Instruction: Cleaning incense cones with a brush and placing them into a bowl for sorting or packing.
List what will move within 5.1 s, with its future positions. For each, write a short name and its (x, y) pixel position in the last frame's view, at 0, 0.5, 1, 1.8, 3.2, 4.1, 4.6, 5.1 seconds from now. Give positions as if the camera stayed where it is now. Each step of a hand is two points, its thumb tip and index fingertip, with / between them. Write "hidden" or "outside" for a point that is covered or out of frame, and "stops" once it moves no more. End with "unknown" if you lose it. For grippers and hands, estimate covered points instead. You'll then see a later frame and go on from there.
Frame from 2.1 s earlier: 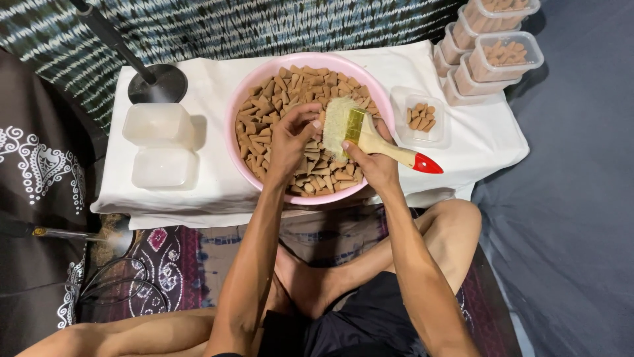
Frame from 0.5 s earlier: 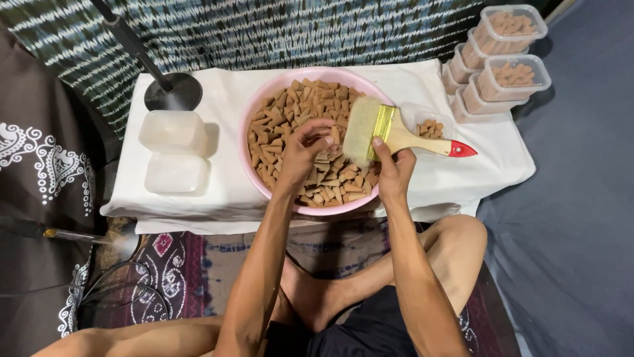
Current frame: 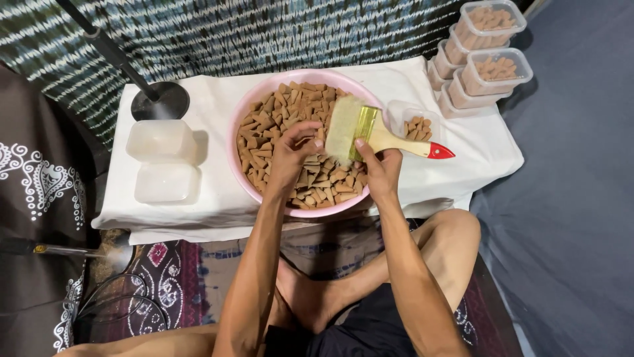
right hand: (356, 140)/(360, 150) (349, 144)/(355, 158) (355, 145)/(359, 156) (359, 146)/(360, 154) (364, 142)/(363, 153) (359, 138)/(357, 158) (360, 138)/(354, 162) (357, 137)/(353, 166)

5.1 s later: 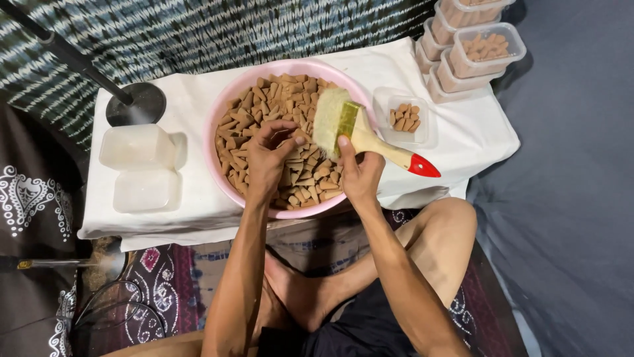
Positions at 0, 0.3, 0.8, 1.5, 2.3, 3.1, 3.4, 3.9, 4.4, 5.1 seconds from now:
wide paintbrush with red-tipped wooden handle: (362, 135) (357, 139) (355, 140) (361, 136) (354, 138) (368, 136) (467, 100) (483, 94) (478, 94) (474, 95)
brown incense cone: (299, 134) (300, 133) (304, 143) (301, 131) (302, 134) (312, 137) (353, 120) (399, 108) (404, 110) (402, 114)
left hand: (306, 138)/(297, 125) (302, 135)/(297, 126) (306, 140)/(297, 138) (302, 135)/(296, 130) (306, 137)/(304, 123) (316, 144)/(317, 128) (350, 132)/(351, 114) (388, 119)/(402, 108) (393, 118)/(399, 114) (393, 123)/(396, 117)
right hand: (339, 132)/(337, 162) (336, 136)/(339, 163) (331, 137)/(337, 164) (341, 138)/(339, 166) (331, 141)/(335, 165) (356, 140)/(355, 161) (443, 97)/(438, 113) (463, 92)/(458, 98) (456, 93)/(450, 98) (452, 93)/(446, 102)

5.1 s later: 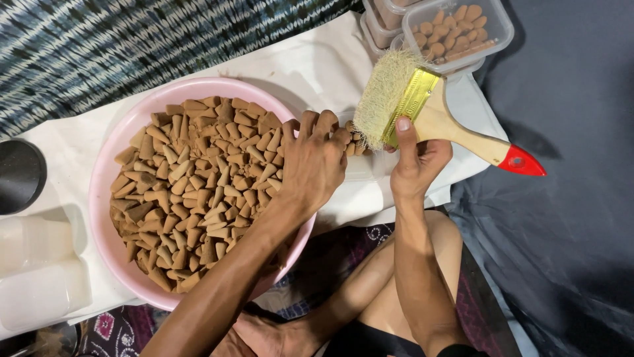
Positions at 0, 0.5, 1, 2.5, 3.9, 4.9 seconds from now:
wide paintbrush with red-tipped wooden handle: (434, 117) (433, 117) (435, 119) (287, 199) (286, 194) (264, 198)
brown incense cone: hidden hidden hidden hidden (223, 176) (211, 195)
left hand: (340, 151)/(343, 143) (339, 151)/(341, 143) (339, 153)/(342, 144) (278, 253)/(279, 240) (226, 182)/(225, 171) (218, 204)/(207, 198)
right hand: (403, 118)/(399, 128) (404, 120)/(400, 129) (405, 120)/(399, 130) (237, 196)/(278, 168) (255, 194)/(284, 173) (243, 208)/(257, 190)

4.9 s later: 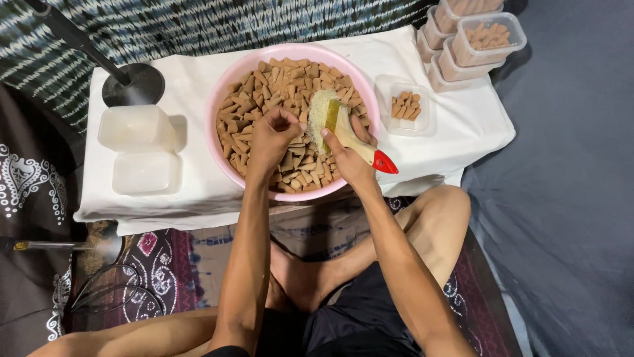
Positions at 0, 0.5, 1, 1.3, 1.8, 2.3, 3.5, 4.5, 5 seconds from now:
wide paintbrush with red-tipped wooden handle: (344, 127) (347, 130) (344, 140) (364, 130) (349, 137) (376, 124) (358, 124) stops
brown incense cone: (302, 121) (301, 119) (298, 116) (309, 130) (299, 119) (284, 107) (280, 110) hidden hidden
left hand: (306, 129)/(298, 123) (307, 126)/(304, 108) (298, 119)/(302, 102) (314, 137)/(317, 121) (304, 121)/(301, 106) (293, 112)/(283, 104) (287, 112)/(281, 107) (270, 127)/(277, 121) (279, 142)/(280, 139)
right hand: (327, 132)/(339, 121) (322, 132)/(339, 118) (318, 143)/(325, 136) (342, 120)/(344, 116) (328, 134)/(329, 130) (360, 116)/(355, 119) (341, 118)/(351, 115) (339, 122)/(346, 120) (335, 120)/(343, 115)

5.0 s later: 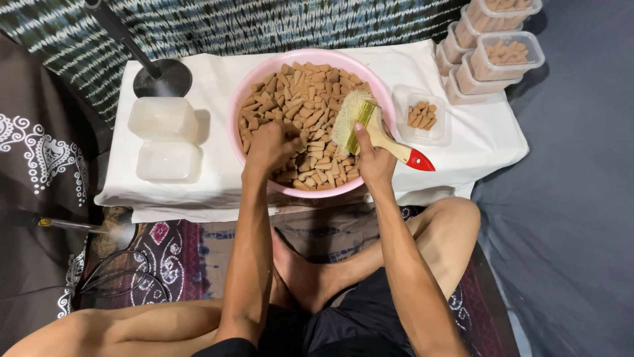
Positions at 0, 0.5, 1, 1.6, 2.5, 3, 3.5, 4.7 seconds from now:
wide paintbrush with red-tipped wooden handle: (375, 132) (375, 132) (377, 133) (379, 133) (372, 139) (372, 138) (364, 143) (375, 124)
brown incense cone: hidden hidden (258, 110) (281, 110) (320, 125) (319, 122) (314, 121) (320, 125)
left hand: (299, 143)/(300, 141) (298, 115)/(299, 99) (258, 116)/(265, 100) (288, 119)/(280, 106) (324, 126)/(323, 118) (313, 125)/(315, 118) (315, 124)/(316, 113) (323, 131)/(314, 118)
right hand: (356, 125)/(363, 121) (355, 128)/(360, 128) (357, 128)/(363, 123) (358, 128)/(364, 121) (346, 136)/(351, 133) (347, 138)/(358, 125) (324, 143)/(351, 122) (348, 139)/(357, 129)

